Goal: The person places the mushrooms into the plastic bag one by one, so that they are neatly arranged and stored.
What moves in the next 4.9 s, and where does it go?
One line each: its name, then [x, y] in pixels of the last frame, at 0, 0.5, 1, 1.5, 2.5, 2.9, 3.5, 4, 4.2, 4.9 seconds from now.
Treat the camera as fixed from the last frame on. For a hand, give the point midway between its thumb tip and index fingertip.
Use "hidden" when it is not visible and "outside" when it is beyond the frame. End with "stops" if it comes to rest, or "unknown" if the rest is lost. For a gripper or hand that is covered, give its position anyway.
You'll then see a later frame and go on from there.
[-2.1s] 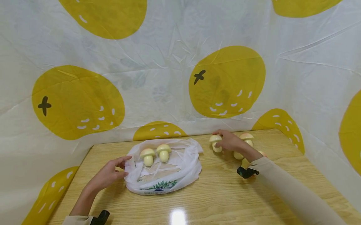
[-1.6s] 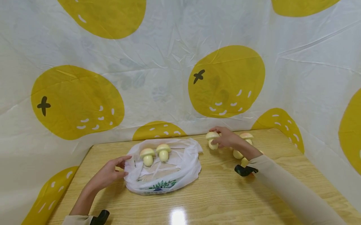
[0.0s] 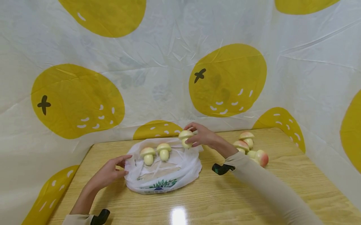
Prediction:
pale yellow toy mushroom: [186, 138] [178, 142] [177, 147] stops
right hand: [188, 137] [180, 141] [179, 146] [179, 147] [179, 148] [181, 146] [187, 145] [199, 144] [205, 144] [222, 142]

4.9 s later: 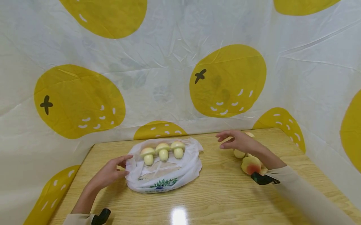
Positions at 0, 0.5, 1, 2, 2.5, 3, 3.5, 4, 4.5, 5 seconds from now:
toy mushroom with red-tipped cap: [240, 152] [240, 152] [240, 152] [232, 151] [228, 151] [227, 151] [227, 151] [221, 147] [212, 142] [203, 139]
right hand: [222, 142] [236, 141] [244, 141] [235, 147] [230, 148] [228, 149] [229, 151] [222, 145] [214, 140] [205, 137]

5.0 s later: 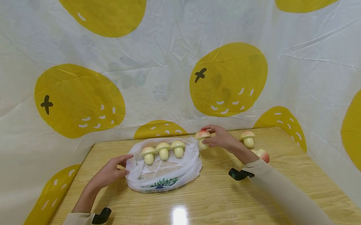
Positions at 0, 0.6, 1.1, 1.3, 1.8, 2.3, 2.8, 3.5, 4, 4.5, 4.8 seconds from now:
toy mushroom with red-tipped cap: [203, 139] [191, 139] [193, 143] stops
right hand: [205, 136] [194, 137] [196, 141] [196, 143] [195, 145] [195, 143] [197, 143] [206, 141] [215, 139] [224, 137] [230, 134]

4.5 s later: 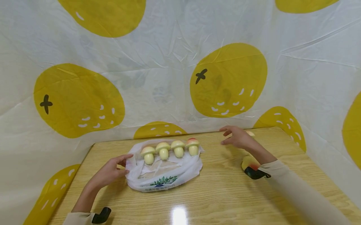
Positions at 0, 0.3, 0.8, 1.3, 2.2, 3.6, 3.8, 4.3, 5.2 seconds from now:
toy mushroom with peach-tinted cap: [250, 135] [250, 135] [250, 135] [250, 135] [245, 140] [238, 139] [237, 137] [230, 136] [219, 135]
right hand: [224, 137] [230, 134] [239, 132] [248, 133] [249, 139] [239, 137] [237, 136] [230, 135] [219, 133]

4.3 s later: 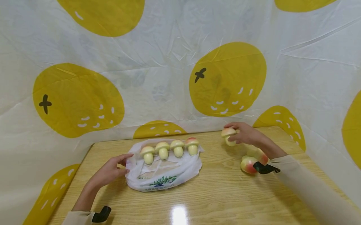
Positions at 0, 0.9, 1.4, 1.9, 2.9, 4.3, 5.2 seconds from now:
toy mushroom with peach-tinted cap: [230, 136] [218, 135] [212, 136] [205, 138] [192, 141] [170, 151] [158, 158]
right hand: [229, 134] [219, 133] [213, 135] [207, 136] [193, 140] [171, 150] [158, 157]

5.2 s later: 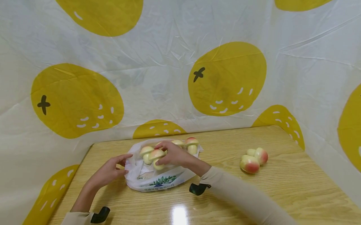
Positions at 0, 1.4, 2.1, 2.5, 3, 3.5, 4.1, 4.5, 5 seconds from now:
toy mushroom with peach-tinted cap: [158, 158] [145, 170] stops
right hand: [157, 157] [148, 169] [151, 165] [162, 161] [178, 155] [193, 150] [208, 148] [218, 148] [231, 149]

